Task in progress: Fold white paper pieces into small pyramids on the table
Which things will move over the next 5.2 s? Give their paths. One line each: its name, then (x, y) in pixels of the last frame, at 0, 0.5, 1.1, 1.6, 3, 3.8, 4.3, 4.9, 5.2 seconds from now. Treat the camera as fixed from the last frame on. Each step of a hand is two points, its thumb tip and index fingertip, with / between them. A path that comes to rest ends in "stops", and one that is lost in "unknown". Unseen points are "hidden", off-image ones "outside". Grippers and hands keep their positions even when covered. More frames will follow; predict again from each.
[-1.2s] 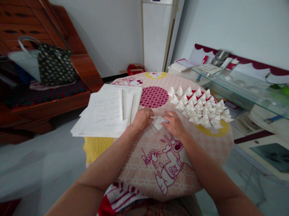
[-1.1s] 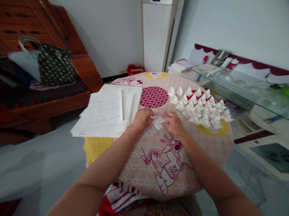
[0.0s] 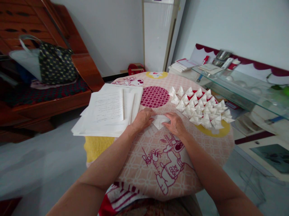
left hand: (152, 119)/(155, 115) (151, 118)/(153, 113) (152, 119)/(157, 114) (152, 119)/(157, 116) (156, 121)/(157, 122) (156, 122)/(156, 123) (156, 122)/(157, 123) (153, 121)/(153, 122) (147, 115)/(145, 116)
right hand: (163, 123)/(162, 117) (163, 124)/(162, 121) (163, 124)/(162, 123) (164, 122)/(161, 117) (163, 122)/(162, 126) (165, 119)/(162, 113) (171, 117)/(164, 112) (166, 123)/(159, 122) (164, 121)/(163, 124)

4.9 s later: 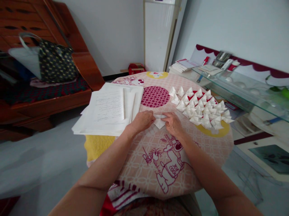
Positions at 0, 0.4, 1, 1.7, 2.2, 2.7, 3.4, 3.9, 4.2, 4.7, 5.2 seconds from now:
left hand: (153, 120)/(153, 122) (148, 115)/(146, 115) unknown
right hand: (166, 122)/(160, 122) (164, 121)/(163, 124) (166, 121)/(163, 113) (170, 120)/(166, 122) (167, 128)/(165, 132) (169, 130)/(168, 133) (165, 125)/(164, 127) stops

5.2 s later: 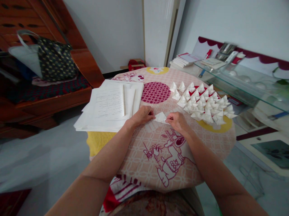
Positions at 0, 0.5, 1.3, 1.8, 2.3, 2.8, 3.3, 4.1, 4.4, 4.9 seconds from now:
small folded white paper: (161, 118) (161, 118) (163, 118) (163, 118) (164, 118) (162, 117) (161, 117) (159, 120) (163, 113) (162, 104)
left hand: (154, 117)/(152, 118) (154, 117)/(152, 118) (153, 118)/(157, 120) (159, 119)/(158, 119) (159, 120)/(158, 119) (159, 119)/(158, 119) (154, 119)/(156, 117) (147, 112)/(153, 111) (148, 102)/(151, 101) (162, 99)/(160, 101)
right hand: (167, 120)/(166, 122) (167, 120)/(166, 122) (170, 121)/(171, 120) (167, 121)/(166, 121) (170, 124)/(169, 123) (166, 120)/(166, 121) (164, 122)/(164, 122) (164, 121)/(164, 119) (167, 115)/(170, 116) (163, 106)/(168, 110)

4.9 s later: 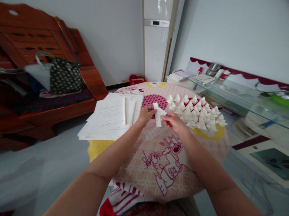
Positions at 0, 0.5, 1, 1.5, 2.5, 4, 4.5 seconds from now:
small folded white paper: (159, 114) (160, 115) (159, 117) (160, 118) (157, 121) (158, 116) (159, 122)
left hand: (160, 110)/(158, 111) (155, 113)/(155, 111) (157, 115)/(158, 113) (160, 116)/(159, 117) (155, 120)/(158, 115) (156, 113)/(154, 115) (159, 119)/(158, 121)
right hand: (161, 116)/(166, 120) (164, 113)/(166, 118) (162, 116)/(164, 121) (161, 117)/(163, 121) (161, 118)/(164, 123) (166, 113)/(163, 112) (161, 121)/(160, 119)

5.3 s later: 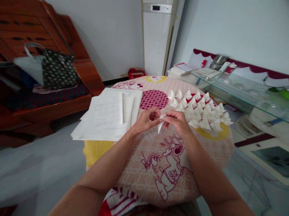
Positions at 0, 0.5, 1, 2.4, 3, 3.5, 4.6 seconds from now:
small folded white paper: (161, 122) (162, 122) (163, 122) (167, 118) (157, 118) (161, 119) (162, 121)
left hand: (164, 121)/(160, 118) (163, 120)/(159, 122) (164, 116)/(160, 116) (162, 120)/(159, 122) (155, 114)/(153, 115) (159, 113)/(158, 118) (167, 121)/(162, 117)
right hand: (163, 117)/(163, 120) (163, 117)/(165, 120) (164, 117)/(164, 118) (175, 108)/(175, 114) (171, 115)/(167, 111) (166, 117)/(165, 114) (165, 117)/(165, 119)

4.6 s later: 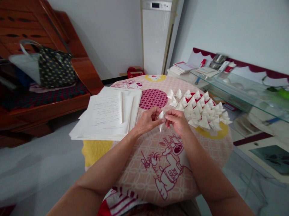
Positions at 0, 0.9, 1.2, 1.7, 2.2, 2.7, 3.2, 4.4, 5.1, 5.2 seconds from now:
small folded white paper: (162, 120) (163, 123) (164, 122) (165, 122) (164, 121) (163, 123) (161, 121) (158, 133) stops
left hand: (167, 121)/(161, 117) (164, 119)/(160, 120) (164, 118)/(161, 119) (163, 117)/(160, 115) (163, 118)/(162, 114) (164, 115)/(160, 120) (164, 116)/(158, 121) (158, 133)/(153, 134) (155, 133)/(153, 133) (155, 132)/(154, 132)
right hand: (164, 116)/(165, 118) (163, 116)/(165, 121) (164, 117)/(165, 120) (164, 118)/(164, 120) (165, 116)/(164, 119) (164, 115)/(165, 120) (163, 122)/(165, 122) (162, 133)/(165, 134) stops

